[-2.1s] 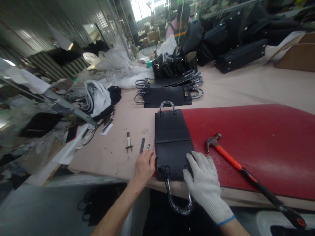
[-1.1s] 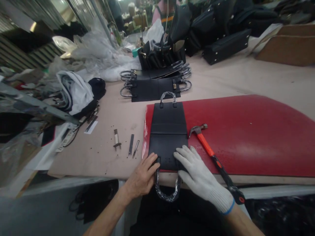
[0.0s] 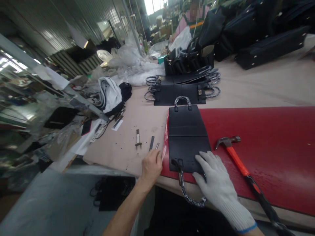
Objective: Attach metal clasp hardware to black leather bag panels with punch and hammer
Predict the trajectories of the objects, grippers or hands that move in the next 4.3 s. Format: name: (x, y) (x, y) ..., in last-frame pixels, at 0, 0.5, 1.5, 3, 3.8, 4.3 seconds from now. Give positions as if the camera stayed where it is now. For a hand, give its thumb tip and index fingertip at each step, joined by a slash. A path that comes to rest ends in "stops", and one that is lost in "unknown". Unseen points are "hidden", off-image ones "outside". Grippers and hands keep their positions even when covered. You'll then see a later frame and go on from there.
claw hammer with orange and black handle: (245, 173) (245, 173) (245, 173) (245, 173) (258, 180) (277, 188)
thin round metal punch: (157, 147) (157, 147) (169, 145) (187, 156) (190, 158) (190, 160)
left hand: (159, 155)/(163, 152) (153, 146)/(150, 148) (169, 144)/(166, 145) (185, 155)/(187, 158) (189, 159)/(192, 162) (190, 161)/(193, 164)
right hand: (198, 170)/(196, 157) (197, 171)/(195, 157) (197, 173)/(196, 158) (197, 173)/(195, 158) (255, 179)/(253, 170) (258, 168)/(251, 171)

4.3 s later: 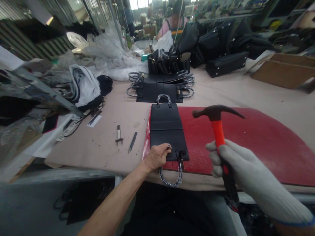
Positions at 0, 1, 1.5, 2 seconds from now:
claw hammer with orange and black handle: (222, 151) (226, 144) (215, 155) (221, 148)
thin round metal punch: (169, 148) (170, 149) (170, 150) (159, 141)
left hand: (169, 150)/(172, 152) (169, 151)/(172, 153) (169, 151)/(171, 154) (162, 140)/(163, 144)
right hand: (215, 146)/(211, 150) (212, 155)/(211, 155) (215, 156)/(215, 157) (177, 163)/(180, 147)

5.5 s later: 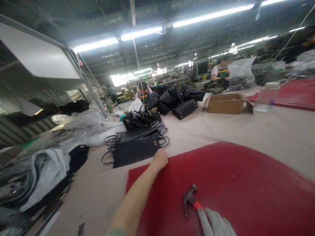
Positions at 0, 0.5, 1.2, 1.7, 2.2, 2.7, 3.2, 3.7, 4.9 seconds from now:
black leather bag panel with metal clasp: (136, 150) (139, 167) (148, 210) (153, 214) (157, 210) (158, 206) stops

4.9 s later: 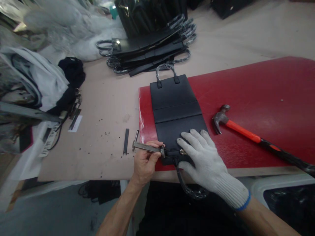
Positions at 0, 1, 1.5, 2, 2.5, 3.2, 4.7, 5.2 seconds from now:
black leather bag panel with metal clasp: (178, 117) (178, 117) (178, 117) (178, 117) (178, 117) hidden (177, 123) (176, 124)
two-pronged metal punch: (149, 148) (151, 149) (151, 149) (154, 153) (153, 155) (152, 142) (146, 146) (147, 151)
left hand: (159, 152)/(158, 148) (161, 152)/(161, 150) (160, 153)/(161, 150) (162, 155)/(163, 153) (162, 158)/(163, 156) (162, 147)/(160, 144) (156, 152)/(156, 149) (158, 159)/(158, 155)
right hand: (183, 159)/(178, 141) (183, 161)/(178, 142) (183, 161)/(178, 143) (182, 161)/(177, 143) (215, 188)/(211, 176) unknown

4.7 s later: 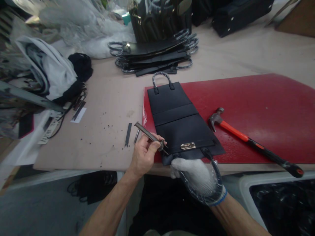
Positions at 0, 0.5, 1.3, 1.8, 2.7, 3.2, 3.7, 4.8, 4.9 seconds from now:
black leather bag panel with metal clasp: (178, 120) (178, 120) (175, 120) (176, 121) (176, 121) (176, 121) (176, 121) (175, 125) (171, 126)
claw hammer with orange and black handle: (248, 140) (248, 140) (248, 140) (248, 140) (253, 136) (286, 172) (268, 176) (244, 149) (244, 149)
two-pronged metal punch: (150, 136) (151, 140) (157, 148) (160, 154) (167, 148) (168, 147) (168, 146) (147, 139) (150, 140)
left hand: (160, 140)/(159, 139) (161, 147)/(161, 144) (165, 153)/(165, 150) (165, 156)/(168, 154) (168, 155)/(171, 151) (168, 154)/(171, 152) (168, 154)/(171, 152) (155, 142)/(157, 140) (160, 143)/(161, 140)
right hand: (171, 161)/(173, 164) (172, 163)/(173, 165) (177, 162)/(172, 169) (186, 176)/(183, 188) (250, 137)/(248, 142) (273, 197)/(260, 191) (254, 193)/(245, 179) (200, 169)/(199, 176) (189, 174)/(189, 181)

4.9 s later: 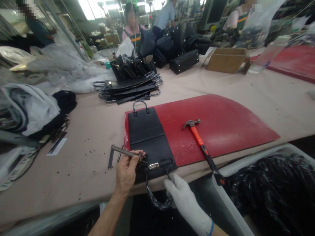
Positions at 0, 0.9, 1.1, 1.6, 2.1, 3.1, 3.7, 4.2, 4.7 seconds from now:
black leather bag panel with metal clasp: (149, 140) (145, 143) (146, 146) (143, 150) (140, 146) (137, 146) (139, 148) (138, 147) (137, 144)
two-pronged metal punch: (128, 153) (141, 156) (143, 157) (140, 155) (141, 153) (145, 153) (142, 157) (142, 154) (144, 152)
left hand: (138, 154)/(139, 152) (150, 161)/(152, 160) (151, 161)/(153, 160) (148, 157)/(150, 158) (150, 157)/(152, 156) (153, 160)/(156, 157) (152, 162)/(153, 160) (152, 158)/(153, 157) (152, 157)/(154, 154)
right hand: (167, 179)/(169, 186) (162, 177)/(159, 173) (163, 178)/(162, 182) (162, 182)/(161, 183) (161, 172)/(160, 177) (157, 173)/(161, 179) (158, 174)/(158, 178) (161, 177)/(160, 177) (158, 171)/(160, 176)

